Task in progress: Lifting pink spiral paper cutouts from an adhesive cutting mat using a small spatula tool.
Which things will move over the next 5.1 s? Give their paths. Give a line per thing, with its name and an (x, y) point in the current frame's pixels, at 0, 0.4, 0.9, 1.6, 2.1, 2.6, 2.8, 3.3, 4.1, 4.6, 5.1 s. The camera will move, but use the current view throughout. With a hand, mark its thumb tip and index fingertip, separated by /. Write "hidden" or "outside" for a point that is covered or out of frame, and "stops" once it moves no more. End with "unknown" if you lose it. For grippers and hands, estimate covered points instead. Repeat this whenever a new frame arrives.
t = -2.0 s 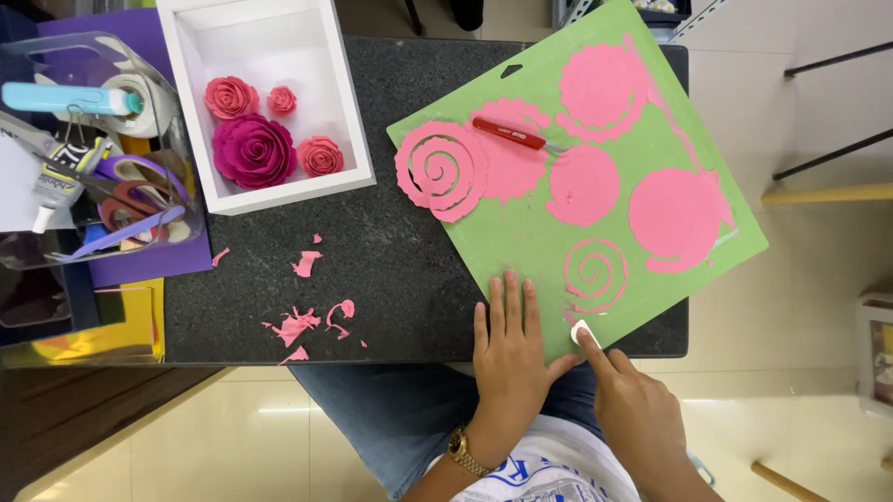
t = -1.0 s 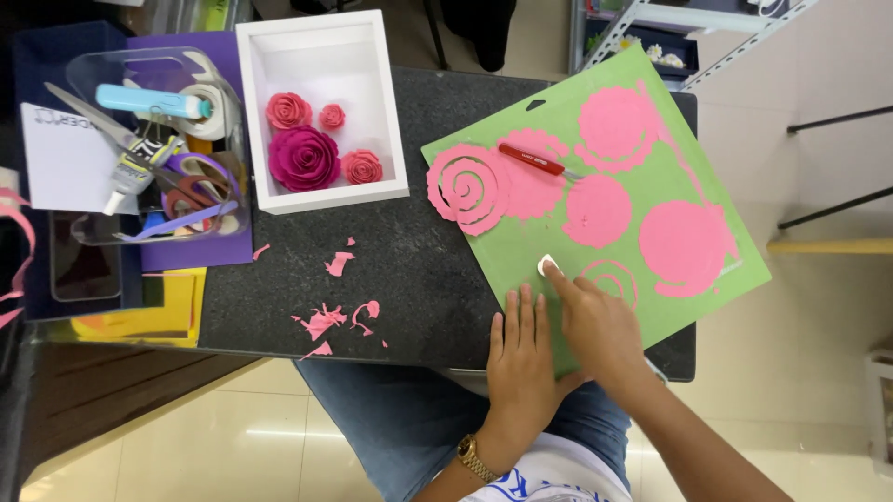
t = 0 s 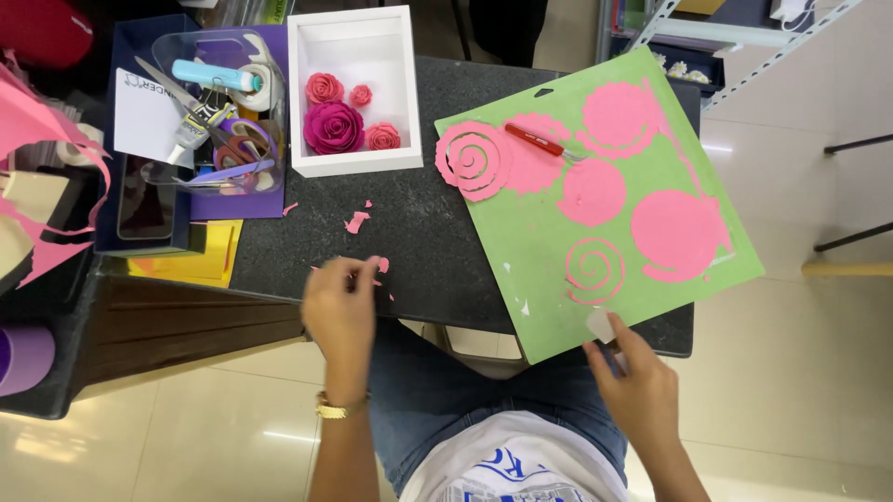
small white spatula: (608, 342) (578, 289) (606, 284) (681, 263) (652, 234) (550, 280) (616, 281) (665, 325) (591, 327) (605, 299) (612, 306)
green cutting mat: (596, 202) (596, 202) (590, 200) (589, 200) (593, 202) (591, 203) (589, 202) (592, 199) (589, 197) (572, 190) (573, 190)
curved pink paper strip: (596, 301) (593, 298) (590, 294) (633, 277) (617, 258) (525, 299) (522, 343) (452, 273) (380, 246) stops
left hand: (374, 260)/(364, 275) (407, 273)/(404, 252) (559, 334)/(562, 316) (560, 327)/(564, 307) (573, 320)/(560, 281) (547, 300)/(540, 278) (524, 299)/(521, 276) (424, 254)/(428, 258) (574, 345)/(586, 333) stops
right hand: (589, 350)/(609, 317) (569, 302)/(579, 297) (589, 299)/(586, 298) (662, 271)/(655, 271) (633, 250)/(623, 261) (529, 293)/(528, 291) (595, 287)/(588, 277) (655, 340)/(668, 295) (599, 361)/(585, 319) (613, 328)/(599, 291) (614, 338)/(606, 297)

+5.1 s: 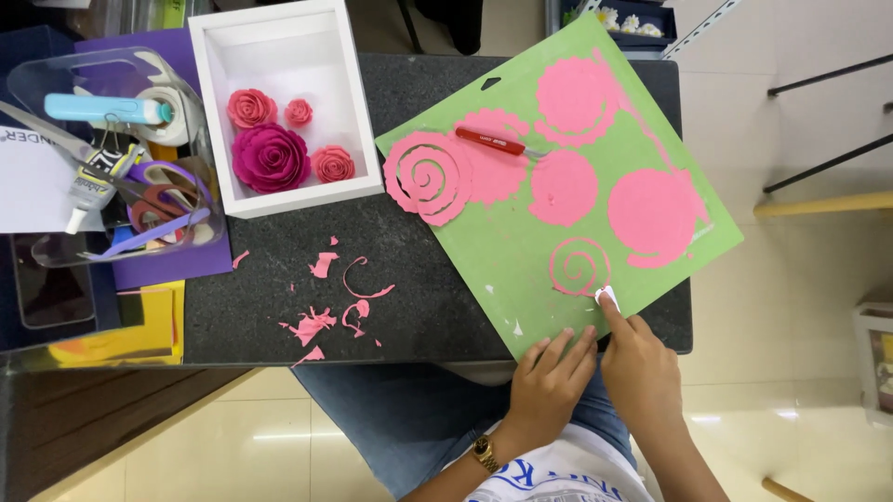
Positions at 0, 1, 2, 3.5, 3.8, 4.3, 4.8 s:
small white spatula: (610, 305) (608, 333) (597, 260) (574, 303) (562, 268) (612, 211) (580, 197)
green cutting mat: (560, 191) (594, 204) (582, 197) (580, 191) (580, 191) (588, 193) (588, 193)
left hand: (584, 359)/(597, 345) (592, 372)/(607, 356) (593, 362)/(600, 354) (588, 355)/(593, 348) (573, 351)/(580, 367) (568, 331)/(572, 309) (549, 291)/(552, 274)
right hand: (616, 339)/(602, 297) (619, 361)/(604, 326) (613, 290)/(596, 245) (590, 331)/(572, 291) (581, 299)/(558, 249) (593, 235)/(603, 210) (562, 218)/(575, 218)

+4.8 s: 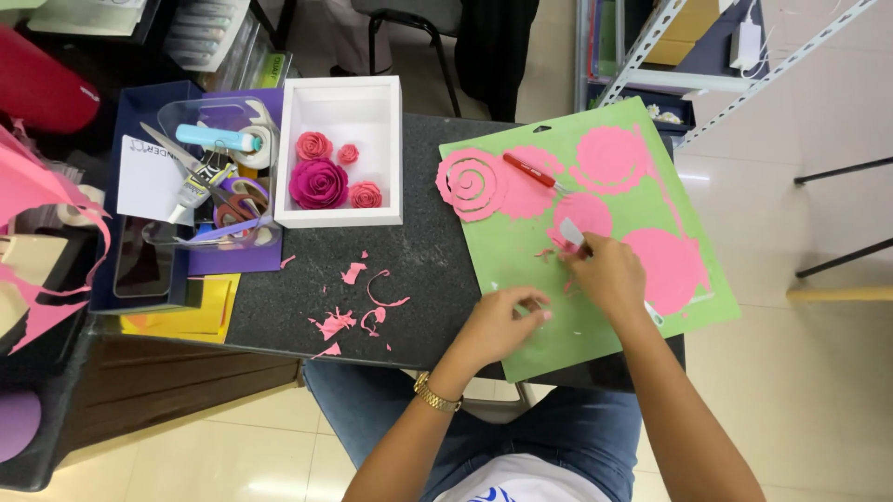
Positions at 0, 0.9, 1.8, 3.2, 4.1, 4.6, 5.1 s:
small white spatula: (580, 243) (571, 224) (511, 322) (633, 347) (585, 318) (574, 282) (568, 308)
left hand: (543, 315)/(547, 303) (547, 261)/(540, 259) (496, 278)/(492, 306) (590, 394)/(611, 357) (600, 381)/(607, 350) (600, 392)/(607, 359) (604, 388)/(609, 356)
right hand: (563, 260)/(576, 262) (570, 239)/(572, 230) (520, 325)/(498, 306) (640, 372)/(629, 337) (593, 352)/(584, 312) (590, 315)/(574, 269) (583, 348)/(566, 298)

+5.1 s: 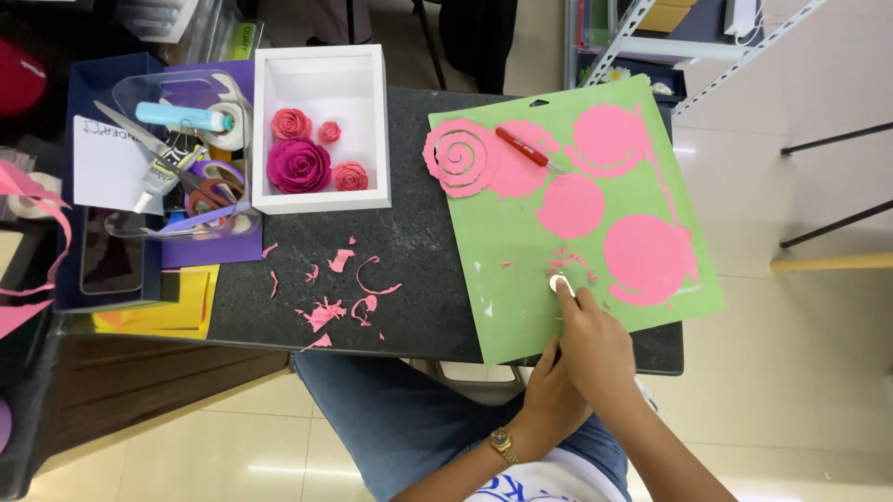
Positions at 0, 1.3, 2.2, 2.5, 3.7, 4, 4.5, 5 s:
small white spatula: (564, 291) (591, 279) (567, 220) (549, 220) (394, 265) (529, 201) (526, 200) (520, 207)
thin pink spiral paper remnant: (569, 262) (576, 264) (546, 235) (541, 232) (331, 270) stops
left hand: (601, 371)/(606, 339) (588, 386)/(608, 345) (516, 259)/(493, 220) (537, 255)/(528, 235) (331, 297)/(331, 275) (443, 347)/(455, 333) (509, 269)/(503, 266) (505, 266)/(501, 271)
right hand: (580, 332)/(562, 282) (603, 322)/(586, 270) (562, 234)/(561, 217) (551, 231)/(551, 227) (395, 271)/(395, 272) (521, 215)/(521, 209) (522, 211)/(524, 207) (523, 208)/(530, 207)

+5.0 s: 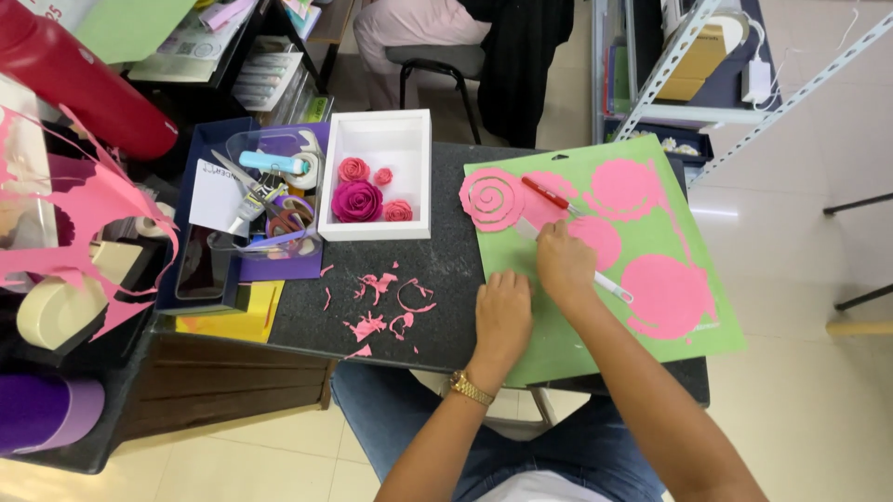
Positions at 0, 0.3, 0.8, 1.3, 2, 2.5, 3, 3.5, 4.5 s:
small white spatula: (544, 240) (594, 207) (552, 232) (545, 236) (479, 246) (414, 289) (421, 286) (481, 288) (618, 373)
left hand: (528, 288)/(525, 293) (388, 272)/(386, 266) (533, 302)/(529, 299) (522, 293)/(520, 298) (388, 276)/(393, 279) (349, 294)/(355, 282) (366, 285)/(361, 304) (475, 294)/(449, 262) (537, 360)/(502, 314)
right hand: (547, 241)/(554, 240) (586, 221)/(590, 222) (555, 238)/(553, 237) (556, 237)/(554, 236) (486, 250)/(485, 250) (421, 295)/(419, 295) (427, 288)/(431, 293) (489, 295)/(484, 290) (617, 390)/(607, 354)

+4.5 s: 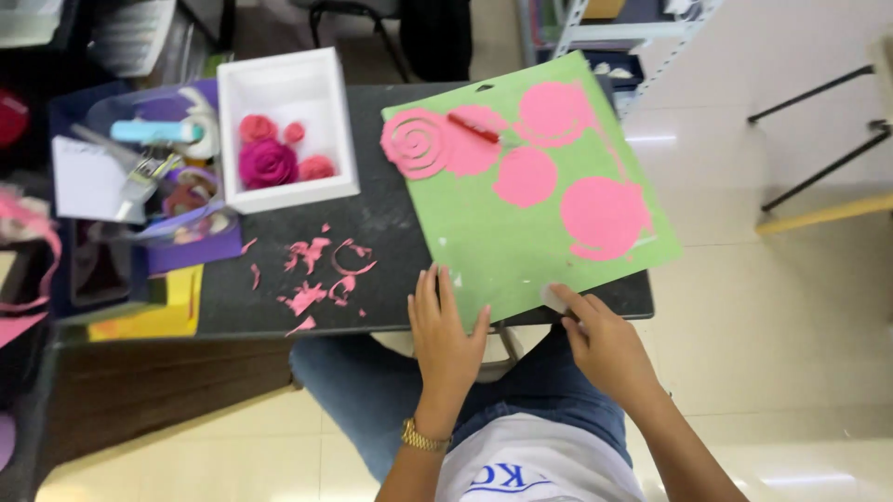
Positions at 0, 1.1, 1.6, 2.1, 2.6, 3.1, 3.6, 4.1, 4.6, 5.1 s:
small white spatula: (565, 307) (490, 285) (465, 241) (479, 262) (472, 246) (495, 291) (493, 288) (460, 238) (512, 237) (570, 304)
green cutting mat: (526, 188) (515, 171) (519, 170) (519, 167) (522, 170) (520, 171) (522, 170) (524, 166) (529, 173) (529, 173)
left hand: (485, 308)/(444, 267) (493, 292)/(456, 262) (505, 301)/(458, 263) (504, 308)/(449, 259) (506, 303)/(457, 259) (506, 301)/(445, 264) (503, 300)/(447, 265) (499, 304)/(437, 262) (467, 271)/(446, 253) (554, 273)/(551, 290)
right hand: (565, 323)/(553, 290) (504, 314)/(487, 281) (474, 260)/(460, 235) (492, 275)/(475, 253) (487, 261)/(466, 238) (507, 310)/(487, 291) (513, 314)/(488, 284) (468, 259)/(447, 233) (519, 257)/(505, 234) (566, 309)/(567, 280)

